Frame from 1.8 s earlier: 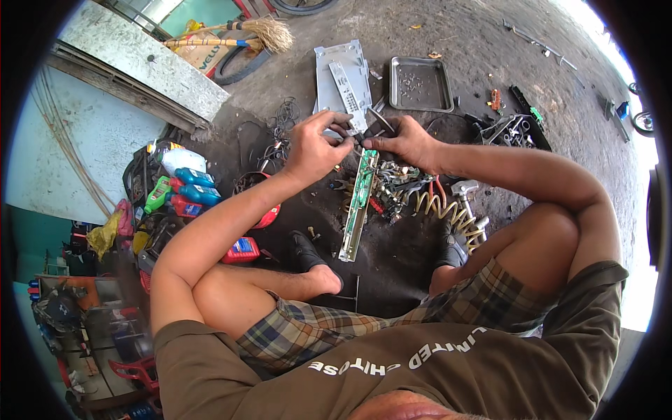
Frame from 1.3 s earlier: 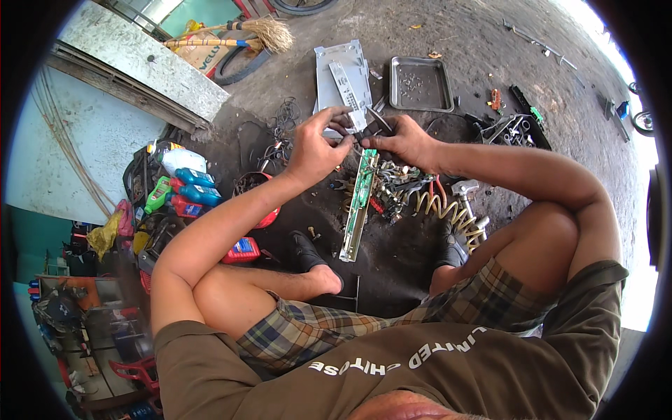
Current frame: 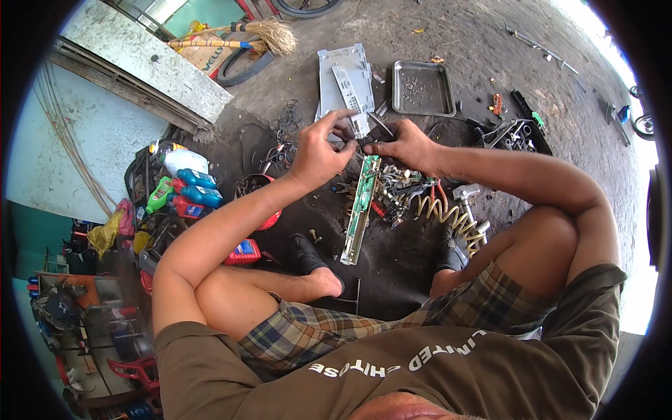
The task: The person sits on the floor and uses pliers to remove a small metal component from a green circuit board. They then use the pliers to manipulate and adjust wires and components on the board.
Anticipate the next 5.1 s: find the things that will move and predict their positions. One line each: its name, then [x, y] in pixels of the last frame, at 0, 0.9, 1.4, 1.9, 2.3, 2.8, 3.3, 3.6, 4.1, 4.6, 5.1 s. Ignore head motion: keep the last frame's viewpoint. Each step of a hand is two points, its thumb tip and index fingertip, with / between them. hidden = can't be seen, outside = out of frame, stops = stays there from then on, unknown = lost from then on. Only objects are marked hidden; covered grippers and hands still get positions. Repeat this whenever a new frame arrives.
long green circuit board in silver panel: [360, 208] [360, 208] [361, 208] [360, 202] [362, 199] [357, 211] [365, 201] [369, 197] stops
short black cable with plug: [352, 139] [351, 138] [352, 139] [347, 133] [340, 125] [335, 115] [328, 117] [332, 125] [335, 145] [333, 140] [329, 138]
dark pointed metal hand tool: [383, 127] [383, 127] [384, 127] [376, 110] [377, 93] [372, 132] [383, 132] [388, 140] [477, 138] hidden hidden
left hand: [353, 142]/[355, 120] [351, 143]/[354, 123] [352, 143]/[354, 118] [356, 143]/[355, 119] [351, 131]/[355, 124] [341, 120]/[345, 113] [324, 106]/[330, 112] [320, 109]/[326, 115] [323, 133]/[322, 129] stops
right hand: [366, 153]/[373, 147] [365, 153]/[374, 148] [365, 152]/[373, 148] [356, 136]/[366, 136] [359, 110]/[362, 117] [359, 157]/[360, 152] [372, 150]/[374, 144] [384, 154]/[387, 146] [476, 156]/[477, 148] [455, 200]/[458, 188] [434, 192]/[443, 188]

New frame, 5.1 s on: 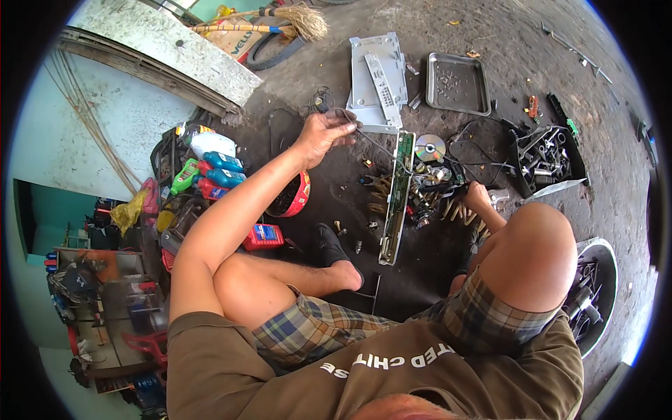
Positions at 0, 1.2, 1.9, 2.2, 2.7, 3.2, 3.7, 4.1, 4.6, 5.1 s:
long green circuit board in silver panel: [397, 197] [397, 197] [397, 197] [397, 197] [397, 197] [397, 197] [397, 197] [397, 197] [392, 185] [391, 182]
short black cable with plug: [359, 131] [361, 123] [363, 143] [367, 148] [357, 160] [356, 160] [353, 163] [350, 162] [348, 154] [352, 151]
red and yellow handled pliers: [459, 192] [537, 38] [369, 199] [370, 198] [381, 197] [391, 195] [390, 196] [389, 198] [374, 211] [387, 198]
left hand: [352, 123]/[354, 119] [378, 133]/[380, 128] [379, 152]/[378, 147] [376, 151]/[375, 148] [361, 160]/[361, 152] [359, 161]/[361, 153] [358, 165]/[361, 156] [354, 162]/[358, 153] [341, 149]/[342, 142] [363, 158]/[363, 150]
right hand: [463, 193]/[472, 189] [558, 74]/[535, 69] [370, 205]/[372, 205] [370, 200]/[370, 203] [375, 202]/[375, 204] [385, 198]/[387, 199] [382, 202]/[398, 195] [379, 208]/[390, 199] [372, 224]/[380, 217] [385, 195]/[384, 195]

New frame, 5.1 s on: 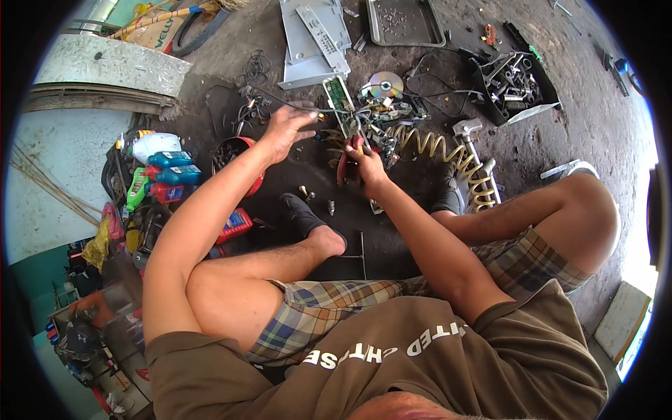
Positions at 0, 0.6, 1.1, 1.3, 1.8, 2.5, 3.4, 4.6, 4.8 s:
long green circuit board in silver panel: [352, 131] [352, 131] [352, 131] [352, 131] [352, 131] [352, 131] [352, 131] [338, 139] [330, 152]
short black cable with plug: [299, 108] [322, 97] [321, 96] [319, 98] [318, 102] [320, 102] [357, 62] [417, 52] [417, 52]
red and yellow handled pliers: [352, 150] [345, 145] [339, 143] [340, 144] [344, 145] [351, 146] [385, 157] [416, 166] [416, 166]
left hand: [313, 113]/[311, 105] [351, 111]/[351, 109] [344, 119]/[350, 113] [345, 118]/[350, 113] [343, 117]/[347, 113] [343, 119]/[348, 114] [367, 66]/[364, 58] [268, 67]/[278, 68] [294, 67]/[307, 79]
right hand: [347, 147]/[345, 147] [344, 145]/[341, 146] [341, 144]/[333, 143] [342, 143]/[335, 142] [349, 138]/[338, 137] [349, 141]/[346, 146] [380, 168]/[392, 156] [329, 170]/[328, 158] [332, 178]/[332, 163]

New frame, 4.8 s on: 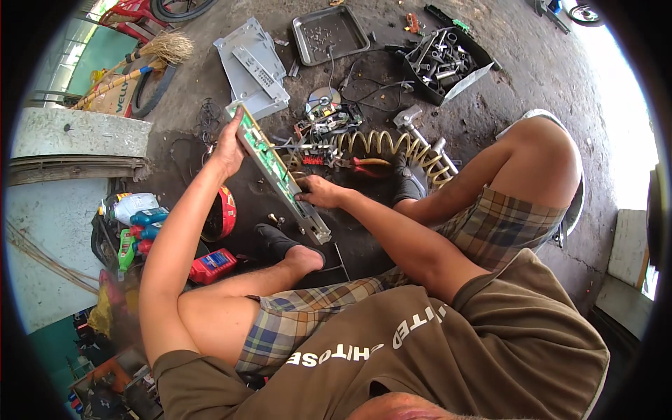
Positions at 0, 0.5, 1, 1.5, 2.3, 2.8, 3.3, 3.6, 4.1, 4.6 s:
long green circuit board in silver panel: [276, 171] [232, 134] [232, 138] [235, 139] [248, 142] [257, 149] [251, 151] [254, 153] [241, 152] [248, 148]
red and yellow handled pliers: [365, 165] [365, 165] [349, 168] [317, 203] stops
dark pointed metal hand tool: hidden hidden hidden hidden hidden hidden [346, 101] [284, 140] [268, 152] [271, 147]
yellow coiled air hose: [394, 144] [394, 144] [394, 144] [377, 143] [382, 144] [342, 144] stops
disc drive mechanism with wires: [321, 140] [321, 127] stops
left hand: [236, 107]/[252, 114] [182, 97]/[199, 93] [176, 104]/[190, 102] [176, 107]/[190, 104] [189, 112]/[205, 109] [221, 123]/[228, 106] [231, 132]/[223, 112] [240, 135]/[240, 120] [250, 147]/[244, 130] [256, 143]/[252, 127]
right hand: [295, 197]/[293, 184] [348, 143]/[354, 145] [357, 167]/[365, 163] [379, 122]/[385, 122] [404, 130]/[407, 131] [409, 126]/[411, 125] [331, 73]/[331, 80] [279, 133]/[281, 145] [267, 166]/[272, 163] [277, 153]/[277, 148]

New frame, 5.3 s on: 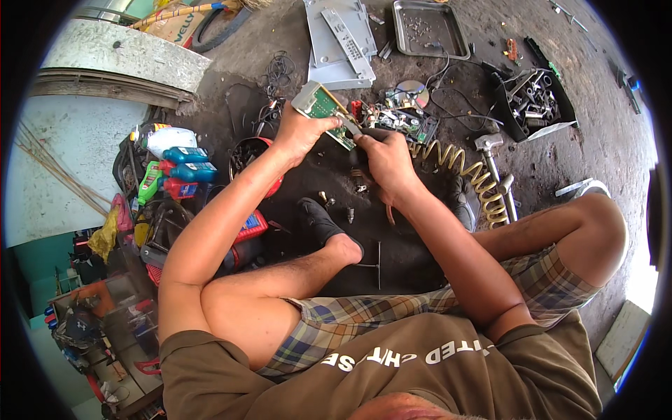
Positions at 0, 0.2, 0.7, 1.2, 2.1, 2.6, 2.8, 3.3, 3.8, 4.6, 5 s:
long green circuit board in silver panel: [335, 123] [338, 121] [343, 118] [338, 124] [347, 129] [345, 128] [346, 124] [346, 125] [342, 123] stops
dark pointed metal hand tool: [355, 131] [359, 130] [364, 120] [359, 133] [378, 129] [366, 131] [366, 131] [366, 130] [363, 138] [363, 134] [359, 126]
right hand: [357, 138]/[350, 142] [360, 135]/[359, 134] [368, 142]/[371, 130] [362, 134]/[359, 144] [383, 123]/[375, 136] [368, 134]/[362, 134] [364, 141]/[368, 125] [368, 131]/[371, 136] [373, 118]/[361, 127] [364, 133]/[358, 136] [366, 133]/[365, 129]

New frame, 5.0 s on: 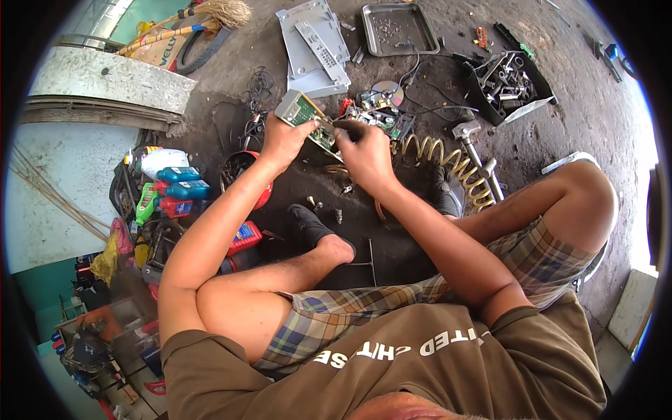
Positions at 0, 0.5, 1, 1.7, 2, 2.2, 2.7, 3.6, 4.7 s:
left hand: [315, 124]/[317, 111] [314, 125]/[314, 113] [315, 125]/[318, 114] [307, 123]/[305, 109] [304, 122]/[302, 109] [302, 122]/[301, 110] [304, 122]/[303, 109] [303, 121]/[301, 108] [313, 125]/[312, 112]
right hand: [341, 135]/[340, 131] [338, 136]/[340, 131] [337, 138]/[346, 125] [350, 122]/[352, 129] [333, 127]/[336, 127] [336, 128]/[342, 128] [344, 123]/[352, 120] [342, 134]/[345, 123] [343, 138]/[340, 127]

